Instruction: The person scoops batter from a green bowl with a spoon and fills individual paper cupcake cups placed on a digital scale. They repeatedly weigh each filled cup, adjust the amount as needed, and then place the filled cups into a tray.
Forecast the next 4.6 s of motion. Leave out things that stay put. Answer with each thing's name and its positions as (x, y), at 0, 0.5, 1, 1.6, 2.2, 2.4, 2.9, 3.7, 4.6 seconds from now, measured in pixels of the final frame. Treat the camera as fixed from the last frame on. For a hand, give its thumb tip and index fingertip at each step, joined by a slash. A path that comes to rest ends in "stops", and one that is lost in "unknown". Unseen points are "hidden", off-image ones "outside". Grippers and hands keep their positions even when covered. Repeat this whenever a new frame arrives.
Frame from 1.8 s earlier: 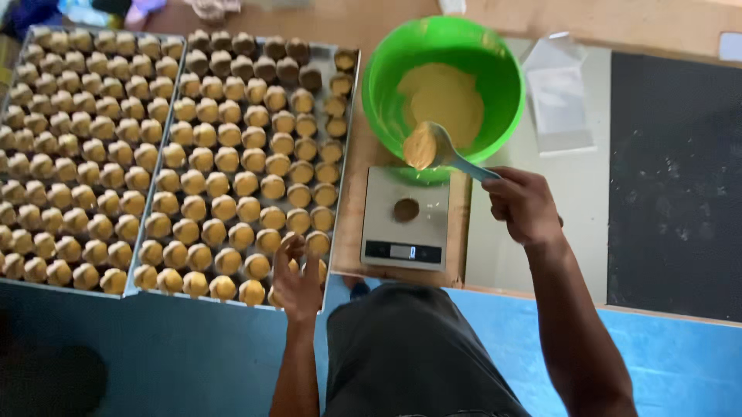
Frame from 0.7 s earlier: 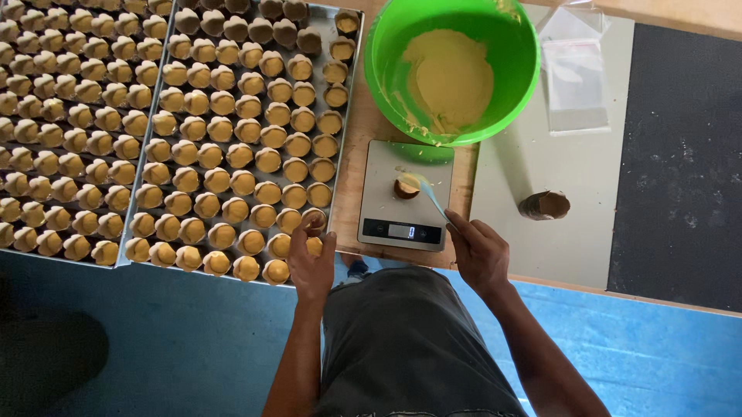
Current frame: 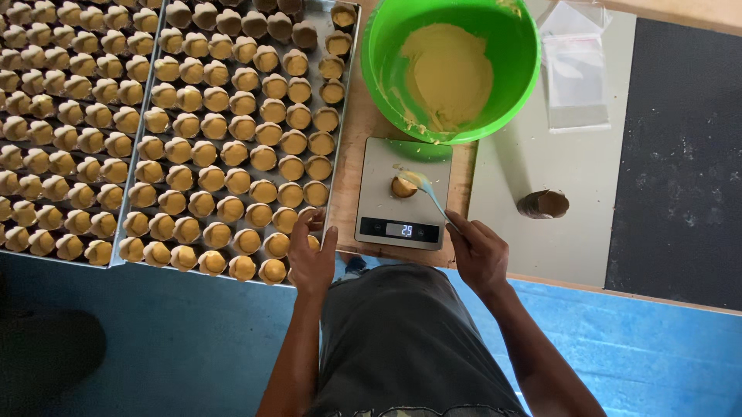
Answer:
light blue plastic spoon: (427, 189) (429, 192) (441, 184) (471, 155) (504, 90) (504, 76) (474, 111) (474, 114) (436, 23)
brown paper cupcake cup: (403, 186) (403, 186) (403, 186) (403, 186) (403, 186) (403, 186) (401, 179) outside (316, 9)
left hand: (334, 227)/(317, 209) (331, 226)/(315, 208) (331, 225)/(314, 207) (335, 223)/(319, 206) (374, 211)/(357, 180) (399, 207)/(386, 155) (401, 189)/(394, 141) outside (306, 10)/outside
right hand: (453, 227)/(446, 213) (449, 221)/(445, 209) (464, 218)/(463, 207) (493, 199)/(492, 183) (518, 139)/(517, 127) (510, 135)/(514, 118) (477, 150)/(481, 146) (478, 150)/(479, 143) (452, 42)/(443, 35)

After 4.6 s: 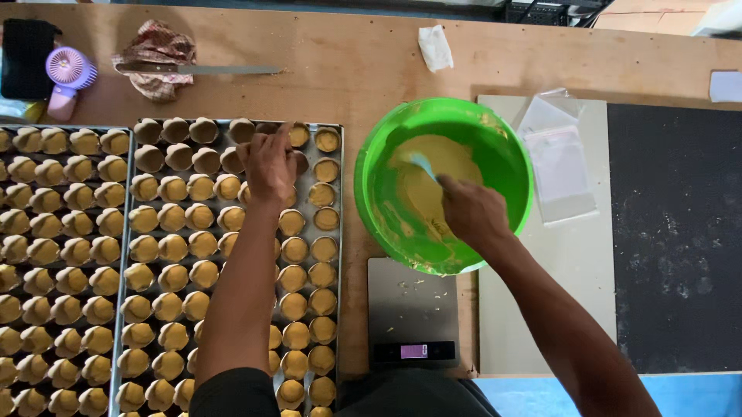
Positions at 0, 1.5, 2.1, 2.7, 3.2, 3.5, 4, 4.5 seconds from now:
light blue plastic spoon: (429, 171) (447, 260) (466, 340) (469, 369) (464, 355) (462, 352) (460, 349) (449, 354)
left hand: (290, 157)/(291, 125) (396, 324)/(376, 297) (346, 367)/(323, 348) (351, 387)/(327, 369) stops
right hand: (449, 192)/(438, 182) (485, 287)/(474, 277) (508, 375)/(495, 356) (505, 403)/(493, 385) (500, 389)/(491, 371) (498, 387)/(489, 368) (496, 384)/(488, 366) (477, 386)/(468, 369)

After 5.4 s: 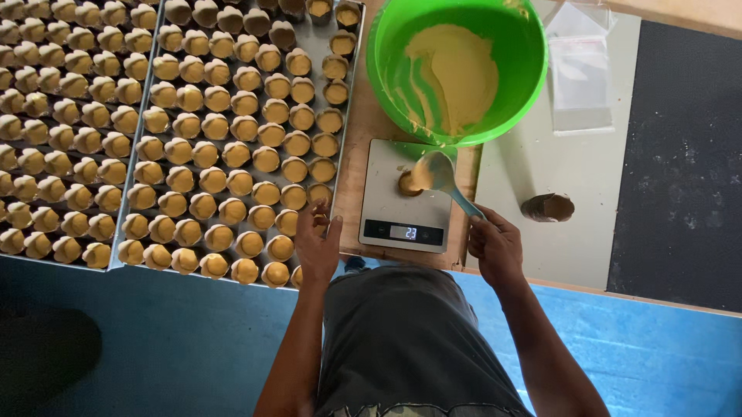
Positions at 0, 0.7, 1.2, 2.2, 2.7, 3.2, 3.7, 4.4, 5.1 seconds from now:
light blue plastic spoon: (448, 185) (478, 150) (491, 90) (445, 145) (440, 184) (424, 192) (426, 196) (439, 136) (449, 160)
left hand: (336, 218)/(318, 201) (347, 214)/(330, 194) (354, 208)/(341, 186) (346, 210)/(333, 188) (385, 216)/(372, 183) (405, 221)/(381, 174) (400, 220)/(376, 174) (362, 226)/(335, 187) (369, 226)/(347, 187)
right hand: (473, 218)/(465, 205) (504, 196)/(498, 179) (495, 153)/(499, 127) (459, 193)/(456, 173) (466, 225)/(459, 206) (443, 233)/(435, 212) (452, 228)/(445, 216) (447, 181)/(448, 162) (464, 210)/(461, 192)

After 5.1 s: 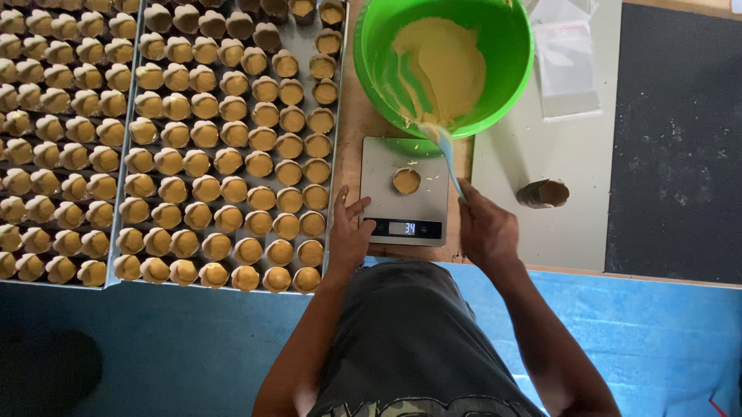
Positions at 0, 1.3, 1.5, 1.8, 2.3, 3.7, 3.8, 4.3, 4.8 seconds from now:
light blue plastic spoon: (446, 152) (425, 193) (430, 188) (455, 121) (437, 122) (449, 31) (442, 33) (419, 93) (442, 109)
brown paper cupcake cup: (406, 181) (406, 181) (406, 181) (406, 181) (365, 143) (304, 38) stops
brown paper cupcake cup: (274, 6) (274, 6) (274, 6) (274, 6) (274, 6) (288, 1) (327, 63) (414, 171) (419, 183)
left hand: (370, 223)/(345, 185) (400, 216)/(374, 172) (394, 217)/(368, 176) (408, 205)/(380, 149) (371, 152)/(349, 105) (294, 8)/outside (347, 70)/(331, 51) (413, 187)/(426, 167) (405, 199)/(412, 174)
right hand: (464, 200)/(460, 183) (451, 219)/(442, 216) (461, 216)/(449, 220) (471, 179)/(468, 160) (443, 170)/(444, 156) (474, 60)/(465, 43) (465, 59)/(452, 49) (454, 119)/(442, 108) (470, 117)/(475, 122)

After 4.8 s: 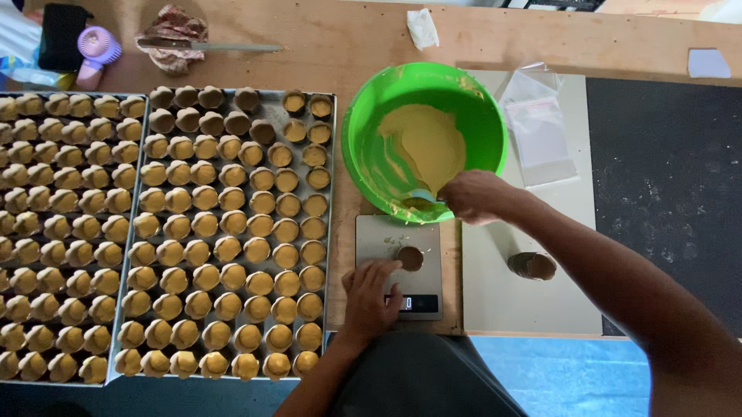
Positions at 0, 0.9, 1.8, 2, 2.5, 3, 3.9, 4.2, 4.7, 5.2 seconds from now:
light blue plastic spoon: (424, 199) (424, 195) (433, 279) (433, 279) (435, 278) (435, 285) stops
left hand: (395, 288)/(400, 264) (349, 310)/(336, 291) (355, 325)/(343, 305) (354, 328)/(342, 308) (354, 330)/(339, 308) (354, 328)/(336, 306) (350, 326)/(330, 306) stops
right hand: (450, 207)/(456, 210) (476, 207)/(461, 203) (452, 316)/(450, 308) (453, 316)/(451, 309) (457, 315)/(454, 307) (456, 320)/(453, 310) (451, 318)/(449, 308) stops

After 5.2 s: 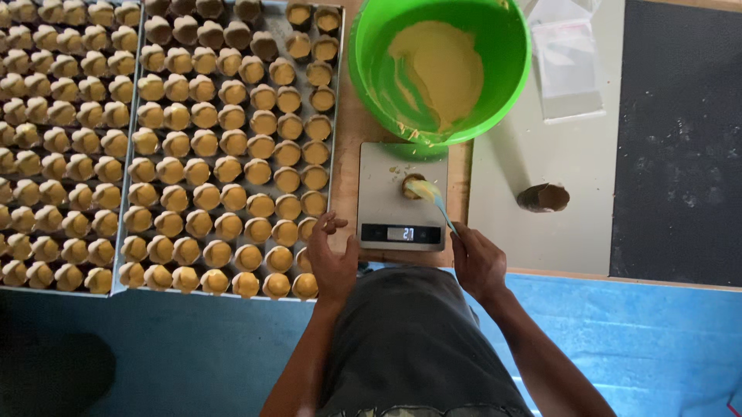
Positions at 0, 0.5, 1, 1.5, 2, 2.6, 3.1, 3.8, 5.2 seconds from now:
light blue plastic spoon: (437, 199) (445, 115) (434, 119) (428, 117) (431, 134) (435, 196) (441, 196) (450, 194) (455, 195)
left hand: (350, 236)/(331, 212) (350, 234)/(332, 212) (343, 242)/(320, 222) (344, 241)/(325, 222) (347, 249)/(327, 227) (380, 236)/(362, 205) (410, 230)/(417, 191) (416, 236)/(428, 193) (412, 222)/(406, 181)
right hand: (454, 235)/(450, 228) (468, 138)/(462, 128) (462, 119)/(462, 137) (462, 138)/(451, 132) (472, 159)/(457, 143) (458, 226)/(456, 218) (463, 228)/(460, 222) (472, 228)/(466, 219) (473, 233)/(470, 223)

